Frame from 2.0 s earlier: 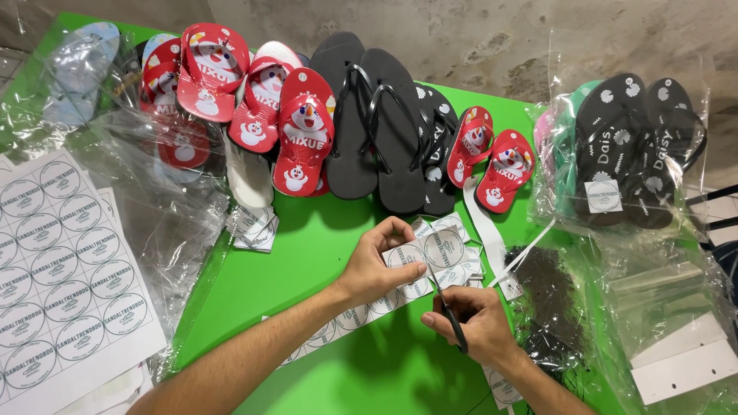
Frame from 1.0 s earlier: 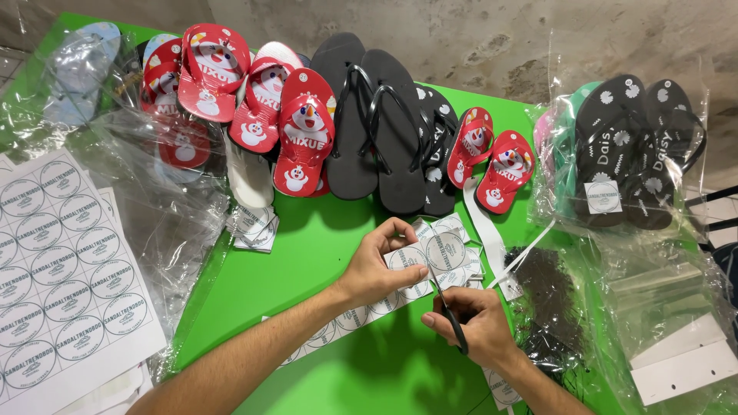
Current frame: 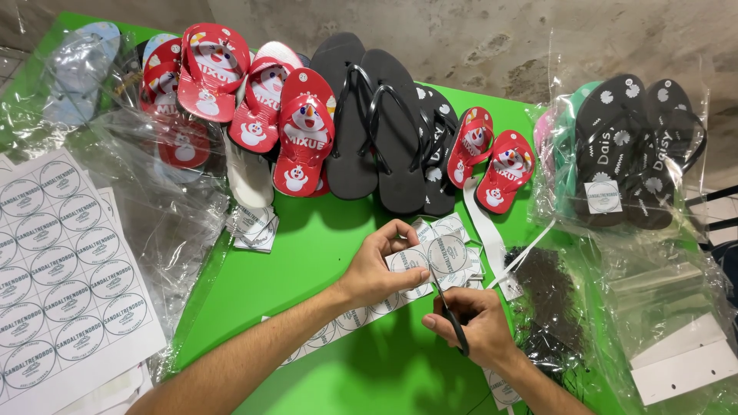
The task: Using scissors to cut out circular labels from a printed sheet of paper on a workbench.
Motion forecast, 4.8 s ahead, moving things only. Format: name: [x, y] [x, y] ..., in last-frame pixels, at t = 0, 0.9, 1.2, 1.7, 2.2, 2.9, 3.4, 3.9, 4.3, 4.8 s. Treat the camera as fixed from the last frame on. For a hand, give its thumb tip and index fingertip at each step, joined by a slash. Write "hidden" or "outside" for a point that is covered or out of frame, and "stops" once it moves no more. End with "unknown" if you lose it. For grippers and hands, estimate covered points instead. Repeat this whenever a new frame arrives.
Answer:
left hand: [429, 272]/[414, 248] [429, 274]/[416, 249] [429, 276]/[415, 250] [431, 276]/[416, 250] [431, 278]/[417, 251] [431, 279]/[417, 254] [433, 279]/[419, 255] [433, 282]/[420, 256] [434, 282]/[422, 255] [434, 282]/[440, 250]

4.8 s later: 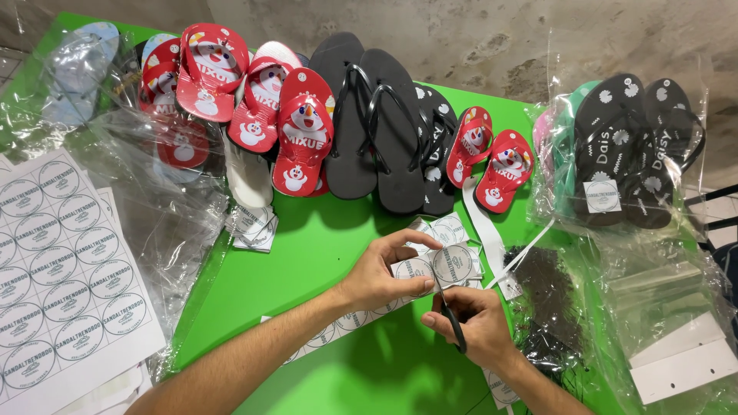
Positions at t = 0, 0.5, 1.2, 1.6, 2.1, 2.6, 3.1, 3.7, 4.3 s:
black-handled scissors: [445, 307] [446, 307] [446, 307] [446, 307] [446, 307] [446, 306] [445, 305] [458, 286] [479, 274]
short piece of label paper: [430, 269] [431, 270] [432, 270] [432, 272] [433, 272] [433, 273] [433, 273] [419, 270] [414, 268]
left hand: [434, 282]/[439, 250] [433, 283]/[440, 252] [434, 284]/[441, 254] [433, 287]/[443, 257] [435, 287]/[443, 256] [436, 288]/[443, 258] [438, 290]/[443, 257] [433, 278]/[430, 255] [412, 262]/[405, 256]
right hand: [422, 318]/[435, 322] [423, 319]/[433, 321] [422, 319]/[436, 322] [423, 319]/[435, 320] [421, 319]/[433, 319] [422, 319]/[434, 319] [423, 318]/[433, 320] [433, 290]/[438, 286] [457, 274]/[461, 261]

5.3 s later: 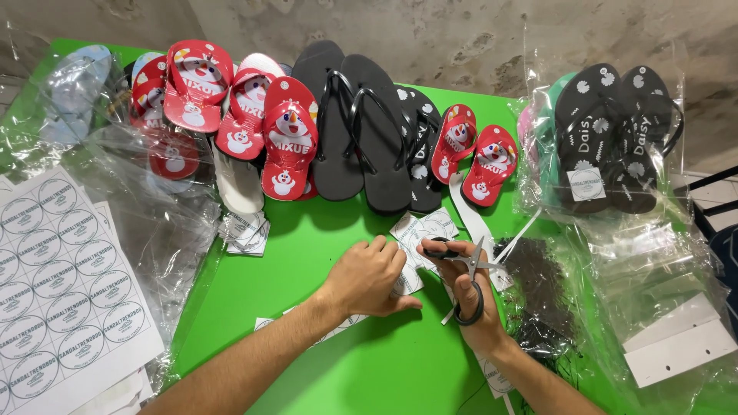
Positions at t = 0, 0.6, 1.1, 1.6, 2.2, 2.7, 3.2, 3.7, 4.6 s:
black-handled scissors: [467, 272] [471, 273] [448, 288] [476, 274] [441, 291] [440, 291] [429, 305] stops
long strip of circular labels: [349, 320] [350, 320] [350, 320] [350, 299] [370, 249] [369, 244] [350, 278] [355, 283] [348, 286]
left hand: [420, 306]/[389, 267] [417, 294]/[402, 266] [413, 270]/[407, 272] [403, 275]/[396, 276] [371, 213]/[378, 209] [385, 209]/[385, 212] [389, 255]/[388, 258] [398, 260]/[389, 263] [395, 267]/[384, 274]
right hand: [463, 279]/[447, 249] [462, 272]/[453, 251] [422, 292]/[443, 257] [447, 271]/[479, 245] [419, 303]/[425, 290] [417, 304]/[421, 283] [406, 320]/[413, 310] [405, 314]/[409, 307] [404, 314]/[407, 309]

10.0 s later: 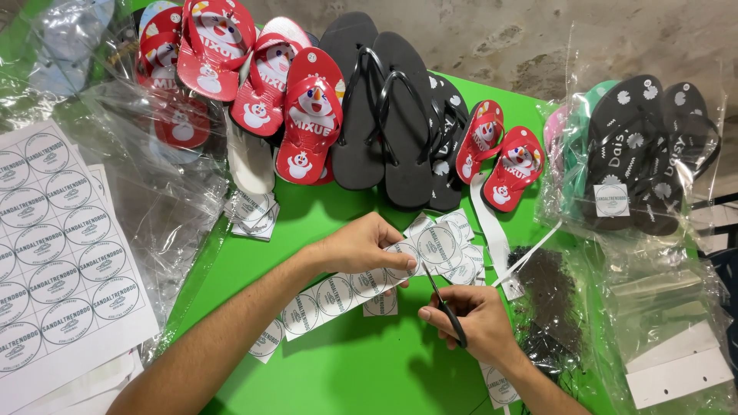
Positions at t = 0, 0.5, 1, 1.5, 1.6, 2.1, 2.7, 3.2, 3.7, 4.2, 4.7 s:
left hand: [417, 265]/[409, 276] [416, 266]/[406, 275] [417, 270]/[409, 275] [418, 272]/[410, 277] [417, 271]/[407, 278] [419, 272]/[408, 279] [418, 274]/[411, 280] [419, 267]/[386, 271] [419, 265]/[400, 278] [419, 268]/[395, 280] [419, 269]/[394, 279]

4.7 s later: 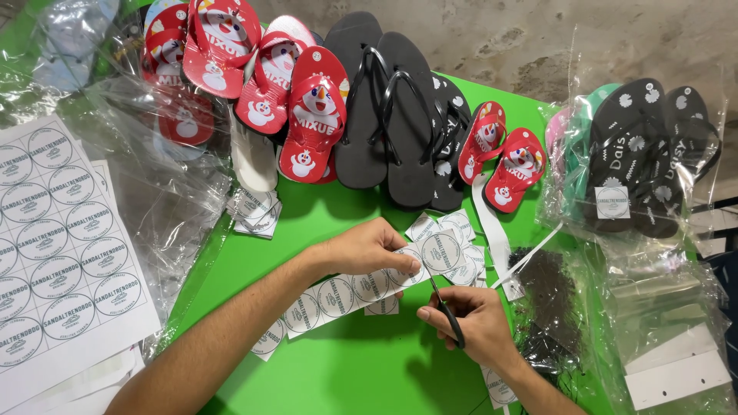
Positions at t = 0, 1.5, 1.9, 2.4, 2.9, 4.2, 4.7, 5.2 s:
left hand: [421, 269]/[396, 278] [421, 273]/[390, 277] [421, 272]/[399, 281] [423, 271]/[395, 278] [423, 265]/[382, 264] stops

